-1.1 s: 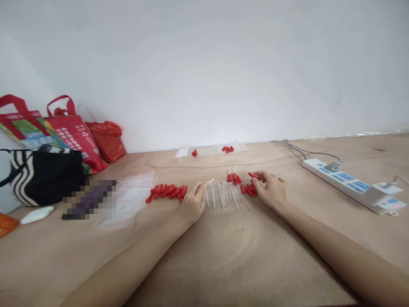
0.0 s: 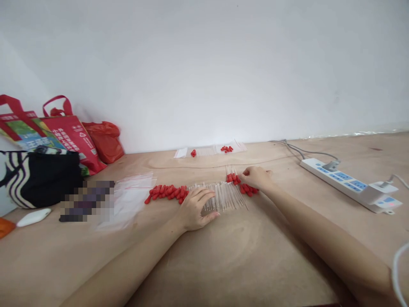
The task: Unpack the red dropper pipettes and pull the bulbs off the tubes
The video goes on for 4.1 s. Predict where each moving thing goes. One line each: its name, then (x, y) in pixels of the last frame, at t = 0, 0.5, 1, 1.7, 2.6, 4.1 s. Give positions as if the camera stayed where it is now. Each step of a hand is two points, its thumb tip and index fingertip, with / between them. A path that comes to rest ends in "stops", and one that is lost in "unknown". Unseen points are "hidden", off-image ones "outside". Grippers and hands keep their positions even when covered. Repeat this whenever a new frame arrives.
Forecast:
red rubber bulb: (238, 179) (244, 175) (230, 199) (227, 209) (253, 176) hidden
clear dropper tube: hidden (240, 166) (219, 200) (217, 209) (206, 185) hidden
left hand: (218, 214)/(217, 198) (219, 210)/(215, 192) (217, 205)/(221, 196) (213, 208)/(218, 212) (200, 195)/(209, 185) (213, 203)/(215, 196)
right hand: (242, 176)/(244, 181) (241, 172)/(246, 178) (234, 200)/(229, 194) (231, 211)/(230, 210) (257, 180)/(252, 175) (237, 172)/(240, 181)

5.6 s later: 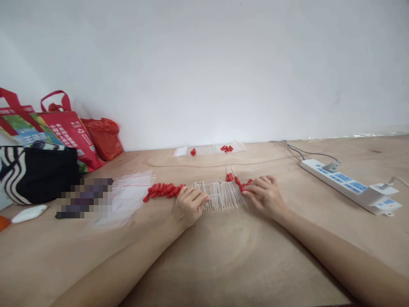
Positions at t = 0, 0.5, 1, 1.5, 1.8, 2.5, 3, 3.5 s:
red rubber bulb: (244, 191) (254, 178) (256, 181) hidden hidden hidden hidden hidden
clear dropper tube: (212, 195) (205, 185) hidden hidden hidden hidden hidden hidden
red rubber bulb: (238, 181) (238, 181) (238, 181) (238, 181) (239, 179) (232, 202) (232, 206) (259, 176)
clear dropper tube: (233, 171) (233, 171) (233, 171) (233, 171) (233, 171) (220, 203) (219, 206) (213, 185)
left hand: (211, 199)/(208, 202) (202, 194)/(210, 188) (213, 202)/(215, 198) (216, 209)/(215, 197) (213, 203)/(212, 192) (217, 204)/(217, 203) (211, 202)/(211, 206) (203, 195)/(213, 185)
right hand: (244, 195)/(242, 197) (257, 180)/(258, 181) (249, 182)/(251, 185) (237, 176)/(242, 185) (237, 177)/(242, 182) (233, 202)/(231, 200) (242, 204)/(236, 206) (258, 180)/(255, 175)

